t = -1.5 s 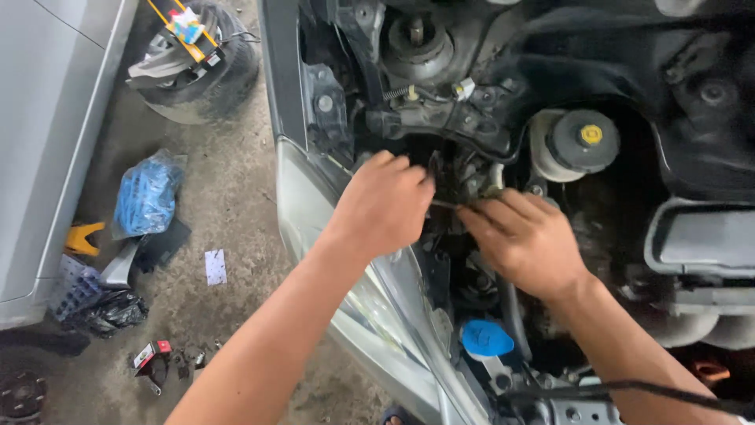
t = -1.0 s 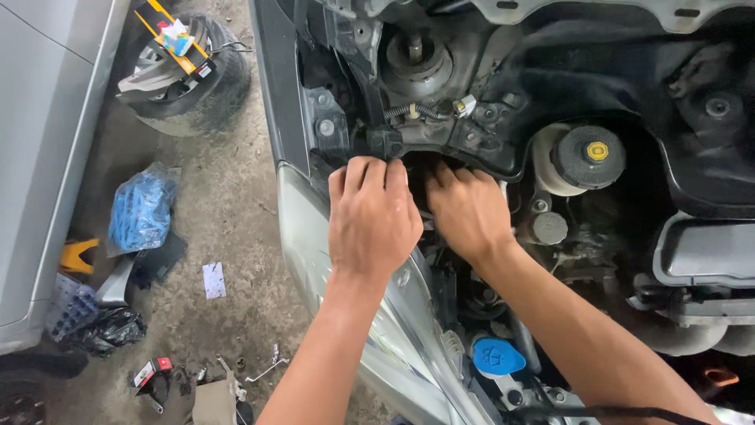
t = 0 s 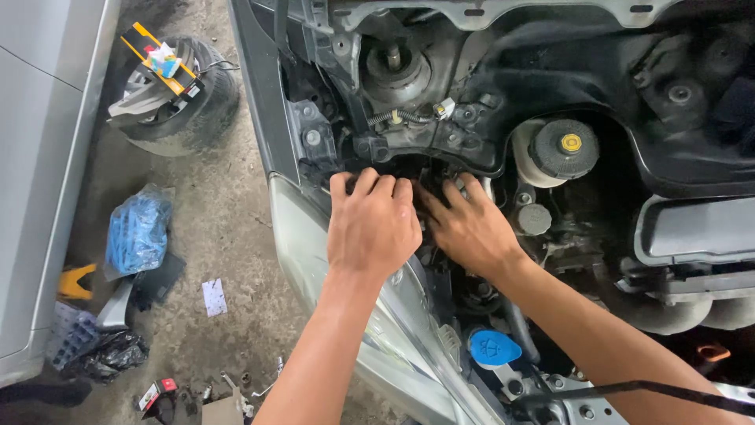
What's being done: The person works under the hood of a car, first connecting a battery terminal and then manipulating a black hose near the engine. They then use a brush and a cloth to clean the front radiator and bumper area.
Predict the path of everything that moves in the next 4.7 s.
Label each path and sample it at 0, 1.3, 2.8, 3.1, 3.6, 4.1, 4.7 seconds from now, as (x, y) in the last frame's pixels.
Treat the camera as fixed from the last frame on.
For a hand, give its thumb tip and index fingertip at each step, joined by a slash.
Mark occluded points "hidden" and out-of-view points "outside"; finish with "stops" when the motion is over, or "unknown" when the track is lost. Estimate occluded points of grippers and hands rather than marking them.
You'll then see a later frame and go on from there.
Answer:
left hand: (396, 200)/(400, 191) (397, 202)/(397, 196) (383, 194)/(379, 179) (379, 194)/(378, 173) (351, 160)/(336, 136) (330, 124)/(322, 102) (333, 131)/(333, 123)
right hand: (432, 217)/(431, 212) (425, 195)/(425, 195) (401, 125)/(391, 118) (398, 127)/(396, 125) (452, 182)/(423, 129) (464, 187)/(430, 128) (463, 174)/(437, 129)

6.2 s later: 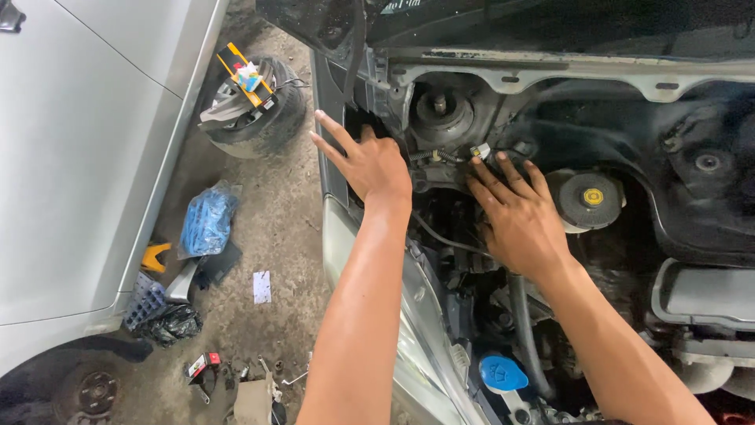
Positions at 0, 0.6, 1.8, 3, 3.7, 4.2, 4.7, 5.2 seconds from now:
left hand: (377, 161)/(378, 164) (379, 158)/(379, 161) (427, 242)/(420, 238) (422, 247)/(416, 242) (424, 246)/(417, 242) (426, 248)/(420, 242) (430, 236)/(431, 236) outside
right hand: (486, 223)/(470, 179) (486, 224)/(471, 179) (464, 185)/(474, 175) (473, 169)/(464, 158) (475, 167)/(466, 161) (474, 210)/(470, 194) (745, 345)/(728, 334) outside

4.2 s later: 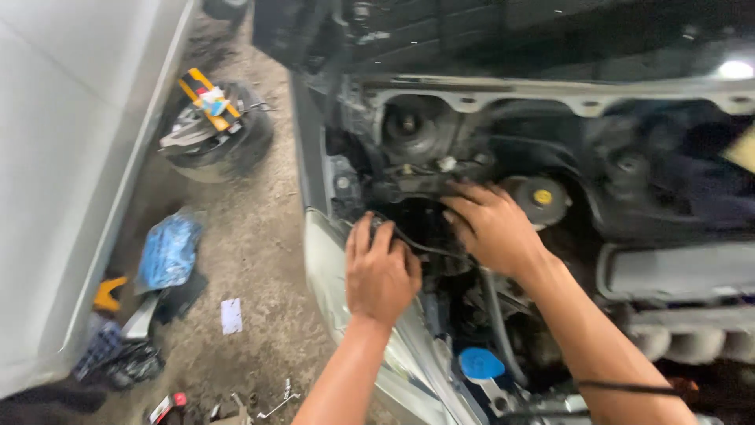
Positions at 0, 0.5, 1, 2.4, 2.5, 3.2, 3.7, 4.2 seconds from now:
yellow paintbrush with red tip: (743, 148) (743, 148) (743, 148) outside outside outside outside outside
dark blue cloth: (696, 165) (696, 165) (696, 165) outside outside outside outside outside
left hand: (407, 253)/(401, 248) (410, 241)/(410, 242) outside outside outside outside outside outside
right hand: (447, 216)/(442, 202) (671, 307)/(658, 300) outside outside outside outside outside outside

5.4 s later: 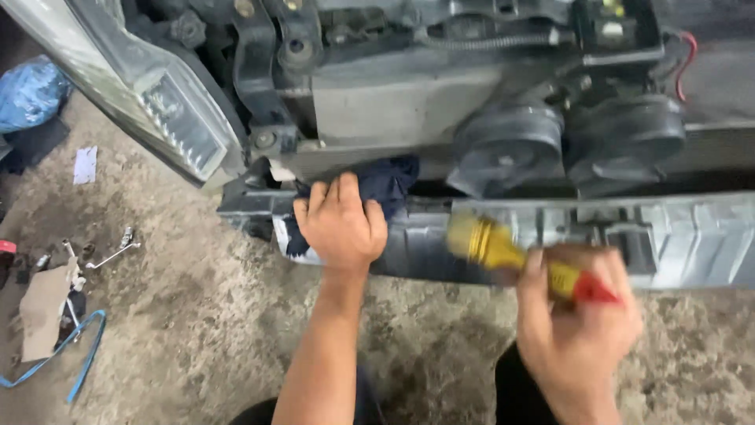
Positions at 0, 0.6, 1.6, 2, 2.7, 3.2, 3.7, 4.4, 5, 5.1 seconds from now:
yellow paintbrush with red tip: (519, 260) (514, 258) (518, 280) (500, 275) (359, 238) (324, 215) (319, 221) (349, 230) (508, 252) (509, 251)
dark blue cloth: (363, 198) (363, 195) (363, 201) (355, 201) (348, 327) (355, 332) (375, 327) (382, 324) (319, 228) (330, 218)
left hand: (366, 204)/(352, 191) (364, 205)/(353, 195) (364, 209)/(351, 190) (354, 208)/(344, 202) (413, 311)/(402, 260) (421, 320)/(399, 266) (411, 318)/(405, 260) (391, 309)/(391, 264) (289, 218)/(261, 225) (308, 221)/(299, 225)
right hand: (537, 255)/(546, 262) (517, 262)/(530, 265) (533, 278)/(535, 285) (523, 283)/(522, 292) (350, 253)/(351, 235) (319, 209)/(338, 223) (326, 220)/(327, 228) (350, 229)/(357, 225) (540, 248)/(539, 246) (537, 246)/(537, 243)

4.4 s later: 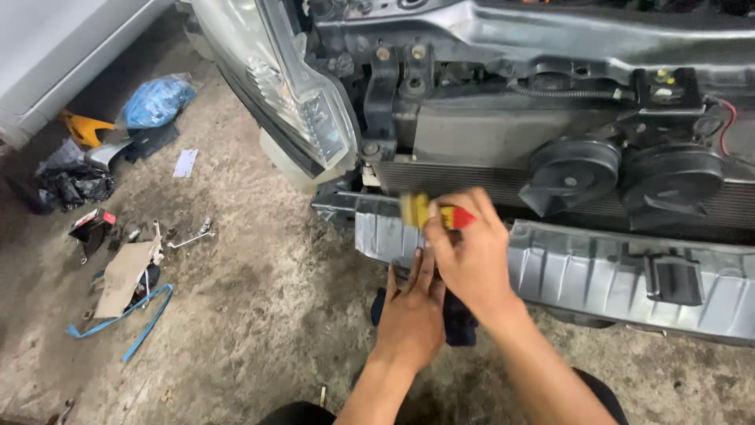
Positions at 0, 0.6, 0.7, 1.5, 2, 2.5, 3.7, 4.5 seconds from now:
yellow paintbrush with red tip: (432, 214) (556, 265) (557, 266) (554, 262) (556, 267) (566, 319) (591, 263) (599, 283)
dark blue cloth: (431, 316) (392, 225) (405, 215) (380, 204) (448, 249) (417, 231) stops
left hand: (441, 305)/(447, 266) (370, 212)/(348, 213) (388, 214)/(380, 216) (370, 197)/(351, 195) (428, 260)/(419, 258) (396, 222)/(386, 214) (406, 223)/(384, 213) (398, 221)/(389, 224)
right hand: (434, 212)/(438, 212) (585, 264)/(585, 265) (583, 263)/(583, 263) (582, 256)/(585, 261) (583, 262)/(586, 267) (584, 326)/(586, 323) (595, 266)/(600, 266) (603, 296)/(616, 289)

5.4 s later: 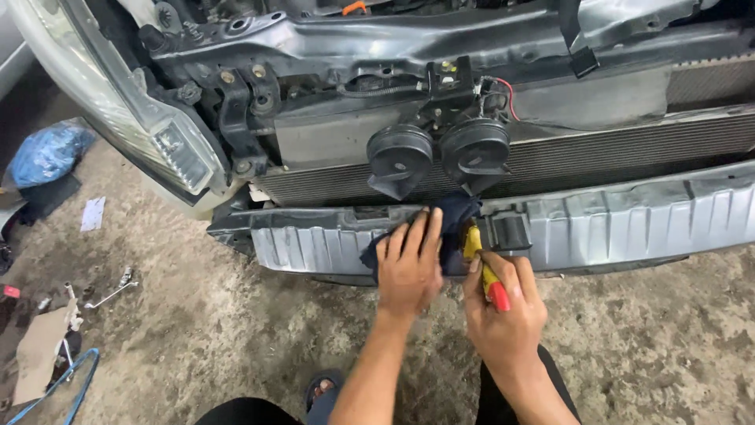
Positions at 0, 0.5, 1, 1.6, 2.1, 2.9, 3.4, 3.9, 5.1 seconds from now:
yellow paintbrush with red tip: (480, 260) (477, 251) (468, 240) (470, 268) (520, 301) (560, 293) (470, 324) (512, 302) (605, 205)
dark blue cloth: (429, 233) (398, 233) (403, 226) (406, 224) (404, 227) (402, 229) (403, 229) (404, 227) (455, 279)
left hand: (437, 242)/(437, 212) (396, 233)/(409, 211) (392, 238)/(411, 212) (395, 239)/(413, 212) (398, 242)/(410, 215) (397, 242)/(408, 214) (398, 241)/(407, 214) (403, 244)/(409, 217) (429, 274)/(457, 266)
right hand: (478, 263)/(482, 253) (480, 262)/(483, 254) (450, 281)/(462, 250) (470, 319)/(469, 276) (533, 314)/(536, 301) (568, 303)/(570, 305) (482, 360)/(493, 353) (543, 323)/(543, 334) (651, 203)/(637, 210)

